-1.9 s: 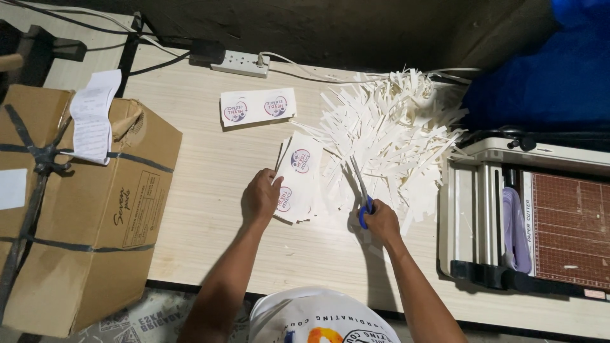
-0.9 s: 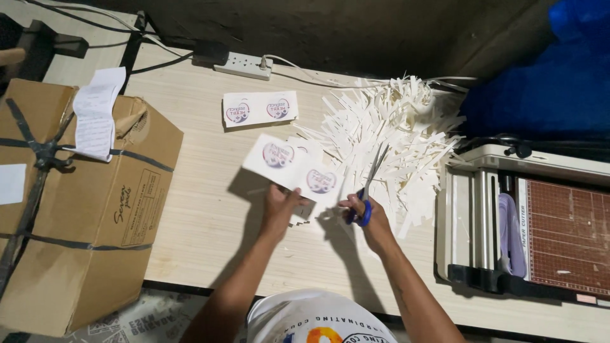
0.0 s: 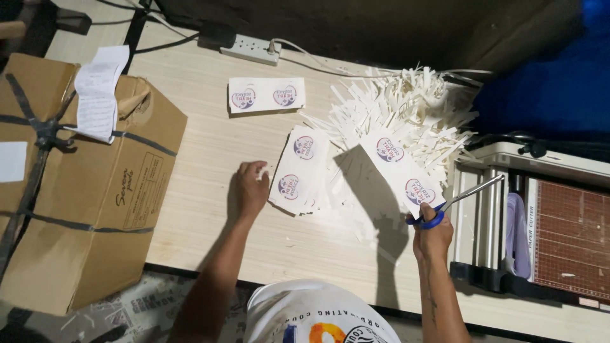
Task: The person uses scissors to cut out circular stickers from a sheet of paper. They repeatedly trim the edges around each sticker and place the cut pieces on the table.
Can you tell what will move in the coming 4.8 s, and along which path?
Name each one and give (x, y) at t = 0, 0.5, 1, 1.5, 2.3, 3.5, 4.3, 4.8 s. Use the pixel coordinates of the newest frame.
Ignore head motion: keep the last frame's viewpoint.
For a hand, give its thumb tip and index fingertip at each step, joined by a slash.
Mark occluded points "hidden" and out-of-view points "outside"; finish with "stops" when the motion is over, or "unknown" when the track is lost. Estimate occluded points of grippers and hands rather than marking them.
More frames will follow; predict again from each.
blue-handled scissors: (448, 203) (426, 205) (425, 205) (438, 204) (394, 185) (349, 209) (358, 199) (365, 198)
white sheet with two round logos: (402, 171) (382, 178) (380, 179) (394, 172) (325, 183) (286, 160) (301, 168) (301, 165)
left hand: (267, 177)/(265, 169) (263, 183)/(261, 179) (256, 185)/(261, 173) (309, 170)/(310, 163) (357, 207)/(356, 195) (329, 168)/(328, 160) (338, 177)/(338, 171) (338, 181)/(336, 174)
right hand: (425, 205)/(427, 210) (406, 207)/(406, 212) (405, 208)/(405, 214) (418, 204)/(416, 204) (369, 198)/(374, 199) (334, 228)/(336, 230) (339, 217)/(343, 221) (345, 214)/(349, 217)

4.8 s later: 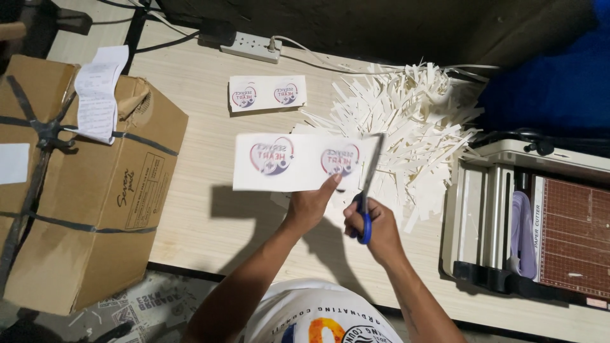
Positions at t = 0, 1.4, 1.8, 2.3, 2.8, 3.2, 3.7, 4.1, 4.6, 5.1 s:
blue-handled scissors: (365, 195) (324, 249) (321, 251) (337, 261) (373, 268) (386, 268) (372, 239) (373, 213) (371, 205) (439, 165)
white sheet with two round logos: (300, 162) (292, 147) (299, 153) (319, 166) (348, 190) (360, 202) (351, 168) (356, 158) (354, 157) (357, 196)
left hand: (338, 178)/(336, 171) (302, 202)/(299, 181) (303, 214)/(302, 194) (322, 226)/(319, 208) (359, 249)/(352, 227) (369, 260)/(359, 236) (354, 229)/(346, 206) (351, 211)/(343, 191) (349, 207)/(340, 192) (326, 213)/(326, 187)
right hand: (346, 212)/(349, 214) (302, 273)/(308, 267) (298, 271)/(303, 273) (316, 279)/(318, 284) (352, 290)/(356, 292) (366, 291)/(367, 289) (350, 257)/(355, 263) (351, 227)/(353, 231) (349, 210)/(351, 220) (406, 180)/(412, 177)

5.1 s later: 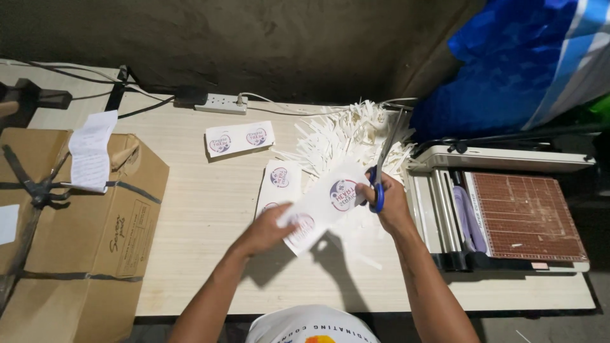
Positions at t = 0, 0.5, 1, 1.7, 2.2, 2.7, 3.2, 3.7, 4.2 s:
blue-handled scissors: (379, 169) (353, 186) (330, 225) (354, 186) (372, 177) (328, 224) (330, 220) (332, 217) (334, 213)
white sheet with two round logos: (322, 208) (291, 200) (272, 176) (289, 178) (275, 177) (275, 179) (279, 179) (288, 182) (290, 185)
left hand: (299, 228)/(296, 207) (315, 212)/(313, 200) (303, 180)/(298, 175) (318, 185)/(312, 180) (304, 183)/(301, 179) (305, 181)/(299, 178) (309, 184)/(305, 182) (313, 191)/(311, 187) (317, 192)/(314, 188)
right hand: (357, 185)/(362, 183) (333, 201)/(338, 203) (315, 246)/(319, 244) (322, 201)/(328, 190) (350, 191)/(361, 186) (312, 245)/(317, 243) (316, 240)/(318, 243) (315, 236)/(321, 242) (318, 228)/(324, 235)

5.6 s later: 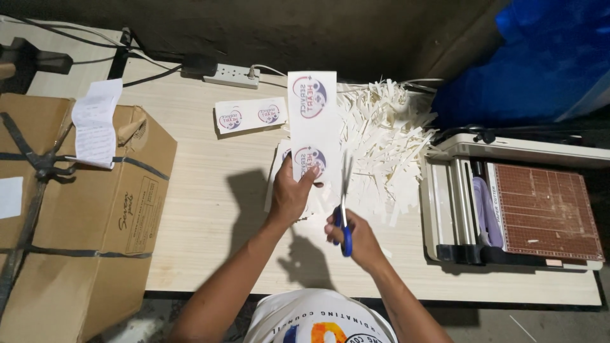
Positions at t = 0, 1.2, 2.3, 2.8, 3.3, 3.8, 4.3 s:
blue-handled scissors: (343, 207) (338, 209) (342, 201) (347, 194) (355, 189) stops
white sheet with two round logos: (313, 129) (327, 131) (329, 145) (332, 157) (339, 164) (341, 167) (340, 169)
left hand: (316, 167)/(309, 159) (325, 171)/(320, 157) (329, 185)/(325, 173) (333, 194)/(330, 182) (335, 202)/(333, 192) (337, 207)/(337, 194) (338, 209)/(338, 195)
right hand: (326, 225)/(330, 222) (321, 228)/(327, 234) (325, 218)/(330, 224) (329, 210)/(332, 216) (335, 202)/(335, 207) (338, 197)/(337, 193) (338, 197)/(337, 198)

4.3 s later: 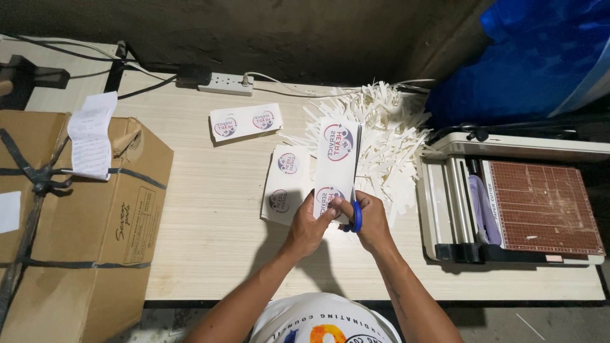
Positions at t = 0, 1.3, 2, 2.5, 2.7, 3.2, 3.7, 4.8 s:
blue-handled scissors: (355, 188) (379, 192) (348, 214) (347, 213) (346, 211) (347, 209) (348, 205) (323, 212)
white sheet with two round logos: (336, 171) (320, 197) (244, 117) stops
white sheet with two round logos: (285, 182) (285, 182) (285, 182) (285, 182) (286, 176) (289, 177) (288, 170) (272, 155)
left hand: (335, 211)/(335, 196) (289, 206)/(287, 196) (223, 131)/(220, 128) (251, 159)/(244, 156) (280, 189)/(263, 177) (275, 188)/(265, 183) (284, 189)/(280, 185) (307, 169)/(305, 164)
right hand: (335, 199)/(334, 199) (356, 204)/(358, 206) (337, 227)/(344, 227) (335, 226)/(347, 232) (336, 225)/(349, 230) (337, 222)/(350, 228) (333, 214)/(340, 218) (310, 233)/(314, 231)

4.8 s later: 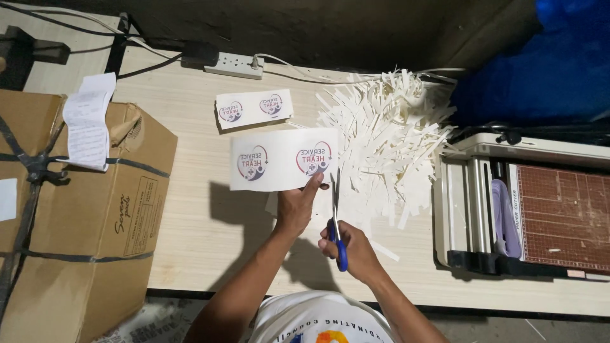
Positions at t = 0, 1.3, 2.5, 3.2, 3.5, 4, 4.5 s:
blue-handled scissors: (335, 219) (346, 201) (378, 189) (335, 218) (337, 216) (337, 215) (341, 206)
white sheet with two round logos: (284, 159) (288, 170) (335, 174) (308, 135) (312, 140) (311, 138) (320, 148)
left hand: (321, 174)/(319, 168) (333, 188)/(330, 183) (334, 197)/(334, 188) (317, 170)/(312, 156) (320, 170)/(315, 157) (320, 171)/(313, 154) (326, 183)/(318, 162)
right hand: (320, 241)/(324, 237) (327, 220)/(331, 224) (349, 203)/(354, 203) (318, 240)/(324, 238) (321, 235)/(325, 237) (322, 234)/(327, 241) (323, 225)/(328, 230)

